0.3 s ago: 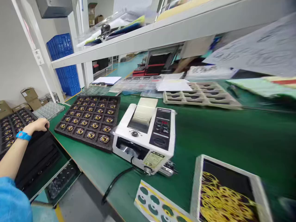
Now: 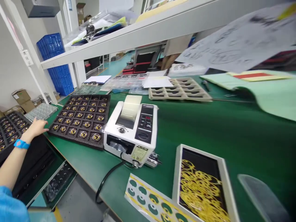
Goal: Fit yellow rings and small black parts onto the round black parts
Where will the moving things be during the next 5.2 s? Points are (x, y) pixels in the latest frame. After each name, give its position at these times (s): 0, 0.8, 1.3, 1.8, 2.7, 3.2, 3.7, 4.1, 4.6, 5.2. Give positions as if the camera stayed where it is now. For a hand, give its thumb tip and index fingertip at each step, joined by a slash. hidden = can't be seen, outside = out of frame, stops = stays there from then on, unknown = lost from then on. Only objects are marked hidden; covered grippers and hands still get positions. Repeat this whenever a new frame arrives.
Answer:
round black part: hidden (101, 131) (224, 189) (237, 199) (238, 199) (263, 220) (248, 214) (234, 209) (218, 205) (228, 213)
left hand: (50, 130)/(50, 128) (106, 130)/(100, 130) (243, 192)/(225, 178) (251, 209)/(240, 188) (247, 208)/(243, 189) outside/(262, 203) (257, 220)/(256, 205) outside/(249, 210) (250, 220)/(232, 207) outside/(258, 214)

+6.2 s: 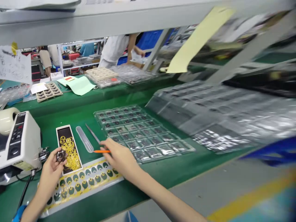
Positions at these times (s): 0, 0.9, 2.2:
orange pointed stick: (102, 152) (143, 126) (131, 151)
round black part: (61, 157) (57, 152) (89, 182)
left hand: (67, 161)/(61, 149) (62, 155)/(56, 145) (85, 189)/(84, 171)
right hand: (105, 150)/(100, 149) (143, 130)/(147, 130) (132, 150)/(131, 146)

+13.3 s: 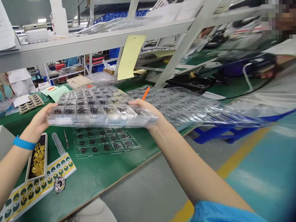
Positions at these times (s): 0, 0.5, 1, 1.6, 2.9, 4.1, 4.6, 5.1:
orange pointed stick: hidden (137, 87) (129, 115) (126, 112) (124, 156) (135, 128) (133, 131) (141, 135)
stack of clear trays with small black parts: (99, 107) (93, 105) (93, 123) (91, 124) (106, 129) (105, 128) (104, 133) (106, 135)
left hand: (58, 105)/(61, 105) (54, 111)/(54, 108) (63, 132)/(59, 127) (64, 135)/(59, 130) (82, 105)/(85, 98) (78, 129)/(77, 129) (81, 133)/(80, 134) (80, 132)/(79, 130)

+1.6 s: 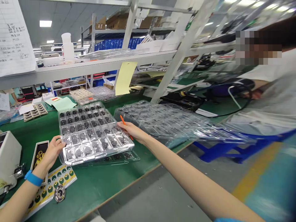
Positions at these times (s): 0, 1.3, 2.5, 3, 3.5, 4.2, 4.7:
orange pointed stick: (125, 125) (123, 166) (134, 141) (133, 144) (140, 148) (117, 144) (136, 156)
stack of clear trays with small black parts: (92, 133) (105, 140) (106, 139) (105, 144) (107, 146) (104, 144) (107, 141)
left hand: (67, 142)/(62, 137) (85, 115)/(87, 110) (79, 138)/(78, 138) (82, 142)/(81, 143) (82, 141)/(81, 139) (53, 184)/(56, 180) (83, 146)/(84, 148)
right hand: (115, 122)/(122, 128) (115, 160)/(107, 170) (127, 141)/(124, 140) (129, 145)/(126, 145) (136, 147)/(138, 150) (113, 146)/(114, 143) (132, 154)/(133, 158)

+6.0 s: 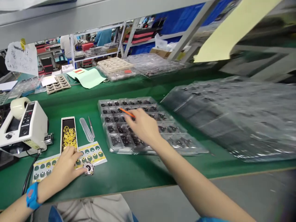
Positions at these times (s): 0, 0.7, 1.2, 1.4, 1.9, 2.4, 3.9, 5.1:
orange pointed stick: (127, 113) (119, 136) (113, 139) (107, 129) (89, 126) (89, 130) (83, 138) (83, 162)
round black part: (88, 168) (88, 168) (88, 167) (86, 163) (70, 137) (74, 138) (73, 140) (70, 141)
small black part: hidden hidden hidden (98, 131) (80, 130) (79, 137) (75, 141) (71, 142)
left hand: (83, 167)/(82, 156) (81, 150)/(82, 144) (89, 173)/(86, 162) (85, 167)/(87, 158) (77, 142)/(72, 132) (73, 140)/(76, 132) (76, 142)/(75, 138) (73, 141)/(70, 143)
right hand: (126, 116)/(127, 115) (120, 135)/(114, 137) (116, 138)/(113, 141) (100, 131)/(97, 136) (79, 127)/(83, 134) (79, 135)/(81, 139) (78, 139)/(78, 143) (77, 148)/(73, 148)

